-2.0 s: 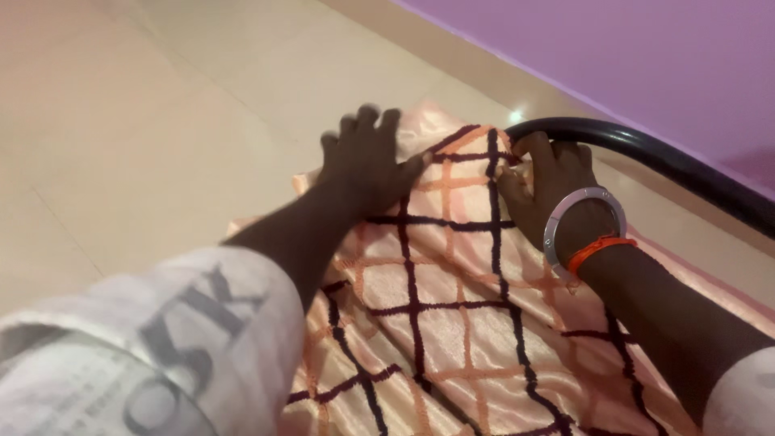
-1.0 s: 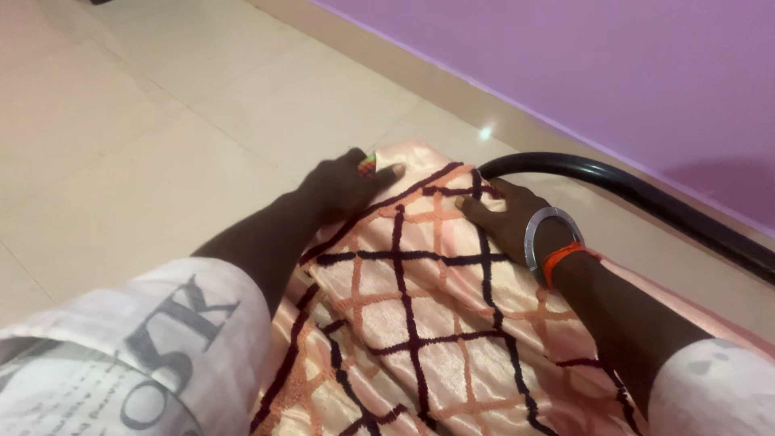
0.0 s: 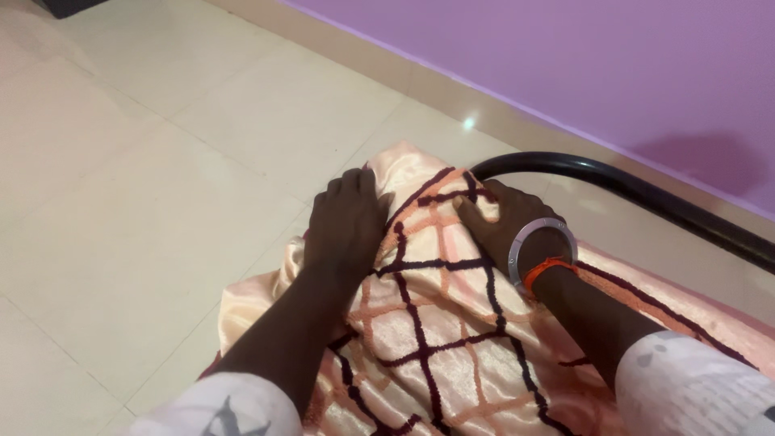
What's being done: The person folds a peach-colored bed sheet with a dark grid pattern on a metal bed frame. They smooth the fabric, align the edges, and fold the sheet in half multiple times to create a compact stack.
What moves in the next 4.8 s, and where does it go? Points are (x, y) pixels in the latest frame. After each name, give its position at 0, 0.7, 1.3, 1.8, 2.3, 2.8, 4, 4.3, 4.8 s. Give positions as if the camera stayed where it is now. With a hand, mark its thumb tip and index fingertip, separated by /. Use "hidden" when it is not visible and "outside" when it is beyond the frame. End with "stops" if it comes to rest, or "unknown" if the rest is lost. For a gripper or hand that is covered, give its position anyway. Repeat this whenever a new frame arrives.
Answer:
peach bed sheet with dark grid pattern: (460, 333) (465, 334) (479, 334) (486, 325) (477, 316) (461, 313) (430, 341) (428, 343) (416, 345)
left hand: (388, 199)/(367, 175) (419, 170)/(400, 163) (491, 211)/(480, 197) (507, 201)/(499, 197) (512, 193)/(492, 188) (417, 266)/(403, 206) (283, 326)/(253, 282) stops
right hand: (456, 202)/(477, 189) (465, 189)/(469, 187) (564, 264)/(584, 276) (557, 214)/(553, 230) (562, 203)/(559, 218) (552, 215)/(560, 218) (294, 315)/(270, 274) stops

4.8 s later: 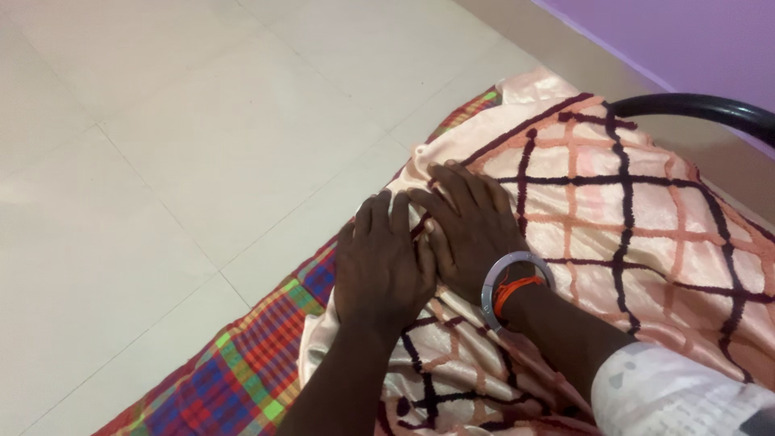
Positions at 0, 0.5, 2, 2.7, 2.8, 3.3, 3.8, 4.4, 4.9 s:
peach bed sheet with dark grid pattern: (569, 279) (557, 283) (564, 294) (577, 294) (579, 301) (588, 311) (560, 316) (516, 306) (467, 363)
left hand: (425, 238)/(398, 197) (421, 239)/(391, 197) (421, 242)/(396, 199) (422, 251)/(396, 206) (423, 261)/(392, 212) (392, 327)/(346, 283) (295, 353)/(278, 345) (233, 349)/(221, 337) (250, 315)/(245, 320)
right hand: (433, 229)/(416, 191) (434, 233)/(411, 193) (432, 235)/(413, 192) (433, 234)/(417, 199) (433, 235)/(417, 197) (415, 261)/(387, 210) (357, 301)/(345, 283) (309, 297)/(317, 287) (329, 277)/(332, 270)

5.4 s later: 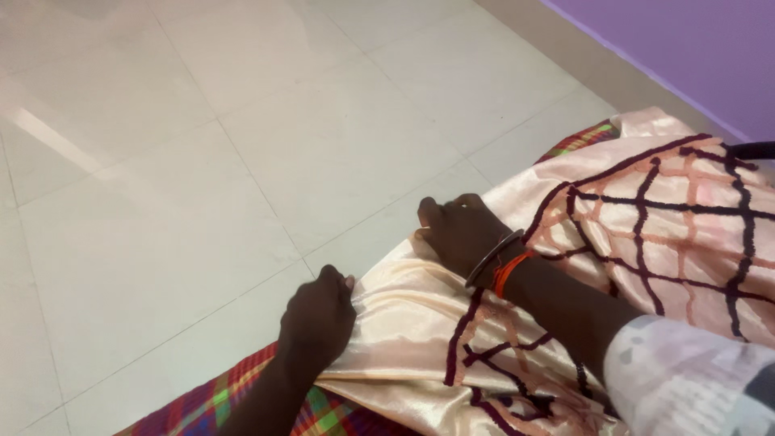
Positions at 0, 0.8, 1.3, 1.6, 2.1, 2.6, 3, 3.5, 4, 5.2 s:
peach bed sheet with dark grid pattern: (545, 327) (536, 297) (534, 299) (524, 306) (524, 303) (531, 291) (524, 285) (530, 284) (542, 278) (607, 271)
left hand: (347, 276)/(336, 287) (331, 273)/(324, 287) (343, 273)/(328, 280) (355, 278)/(331, 283) (350, 277)/(329, 285) (346, 275)/(332, 287) (347, 274)/(335, 287) (348, 274)/(335, 283) (348, 276)/(338, 286) (481, 198)/(454, 189)
right hand: (421, 237)/(431, 221) (470, 217)/(470, 206) (467, 220)/(456, 185) (473, 228)/(463, 198) (461, 207)/(447, 182) (468, 204)/(478, 199) (470, 196)/(476, 169) (500, 188)/(516, 176) (535, 168)/(559, 150) (621, 123)/(632, 105)

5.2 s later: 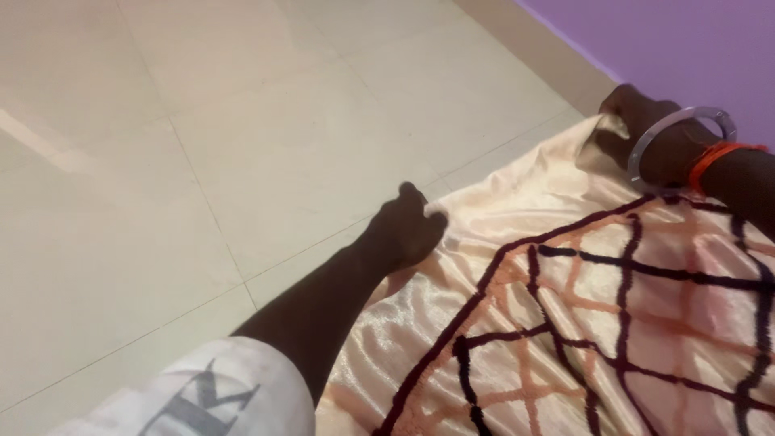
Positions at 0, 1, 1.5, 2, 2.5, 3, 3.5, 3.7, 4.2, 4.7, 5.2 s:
peach bed sheet with dark grid pattern: (575, 303) (569, 321) (566, 322) (561, 328) (553, 322) (551, 319) (535, 328) (542, 325) (537, 325) (551, 331) (553, 332)
left hand: (441, 214)/(414, 201) (452, 255)/(445, 269) (443, 239)/(426, 236) (489, 227)/(474, 254) (476, 232)/(449, 235) (484, 227)/(474, 255) (465, 232)/(427, 259) (476, 243)/(455, 278) (467, 224)/(432, 241) (481, 243)/(432, 259) (468, 238)/(429, 260)
right hand: (598, 138)/(612, 118) (568, 163)/(551, 161) (573, 172)/(558, 181) (551, 215)/(551, 211) (537, 180)/(560, 190) (551, 186)/(583, 199) (540, 179)/(558, 180) (537, 182)/(570, 184) (534, 166)/(565, 171) (602, 170)/(660, 196) (625, 125)/(651, 161)

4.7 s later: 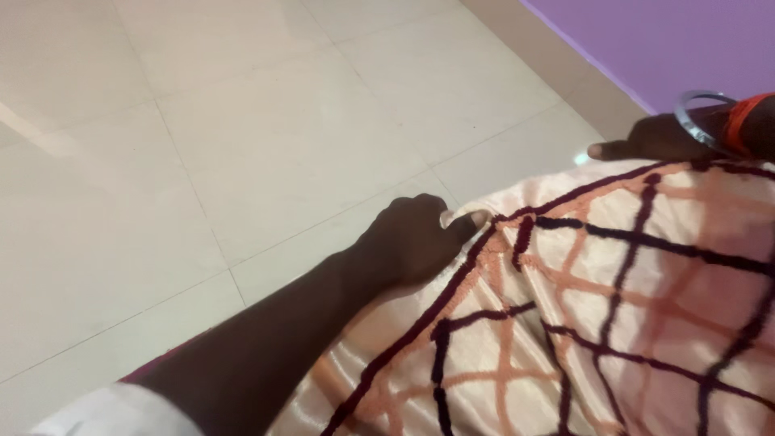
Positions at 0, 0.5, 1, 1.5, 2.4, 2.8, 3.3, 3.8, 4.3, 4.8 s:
peach bed sheet with dark grid pattern: (551, 309) (553, 309) (576, 292) (583, 277) (585, 274) (596, 272) (599, 277) (590, 273) (571, 267) (525, 242)
left hand: (487, 216)/(438, 237) (475, 212)/(436, 237) (639, 111)/(592, 104) (625, 115)/(572, 130) (648, 111)/(577, 128) (636, 117)/(574, 128) (630, 111)/(581, 118) (624, 119)/(580, 116) (508, 226)/(483, 170) (353, 226)/(325, 165)
right hand: (600, 158)/(655, 183) (623, 113)/(647, 149) (628, 102)/(629, 115) (611, 89)/(622, 121) (595, 99)/(614, 118) (632, 79)/(626, 123) (657, 76)/(624, 102) (641, 84)/(618, 114) (577, 127)/(583, 107) (400, 176)/(408, 132)

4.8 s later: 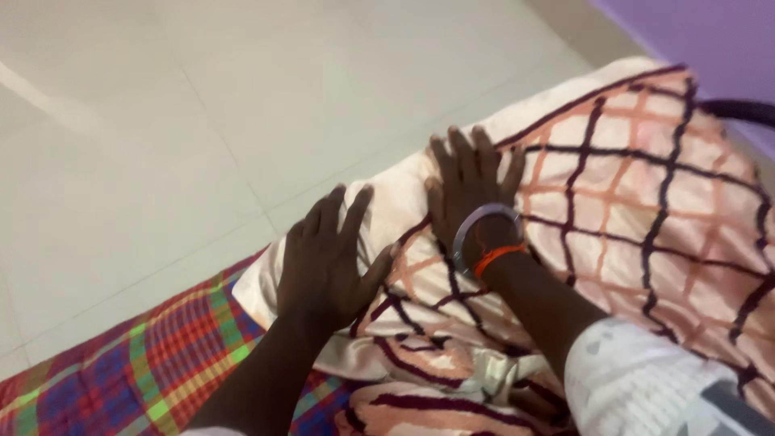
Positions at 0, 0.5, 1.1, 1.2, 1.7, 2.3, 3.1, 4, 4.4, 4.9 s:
peach bed sheet with dark grid pattern: (569, 254) (541, 243) (529, 245) (537, 248) (574, 255) (586, 240) (573, 220) (577, 225) (586, 228) (577, 227)
left hand: (394, 246)/(361, 185) (395, 244)/(362, 190) (395, 245)/(365, 191) (395, 246)/(365, 191) (383, 240)/(359, 190) (436, 174)/(410, 172) (437, 169)/(417, 152) (427, 165)/(409, 147) (428, 166)/(411, 146) (419, 182)/(406, 158)
right hand: (434, 184)/(439, 138) (434, 179)/(433, 148) (436, 180)/(435, 148) (435, 182)/(437, 150) (428, 181)/(436, 145) (450, 167)/(449, 143) (449, 151)/(453, 130) (440, 149)/(446, 136) (438, 151)/(445, 128) (428, 160)/(432, 149)

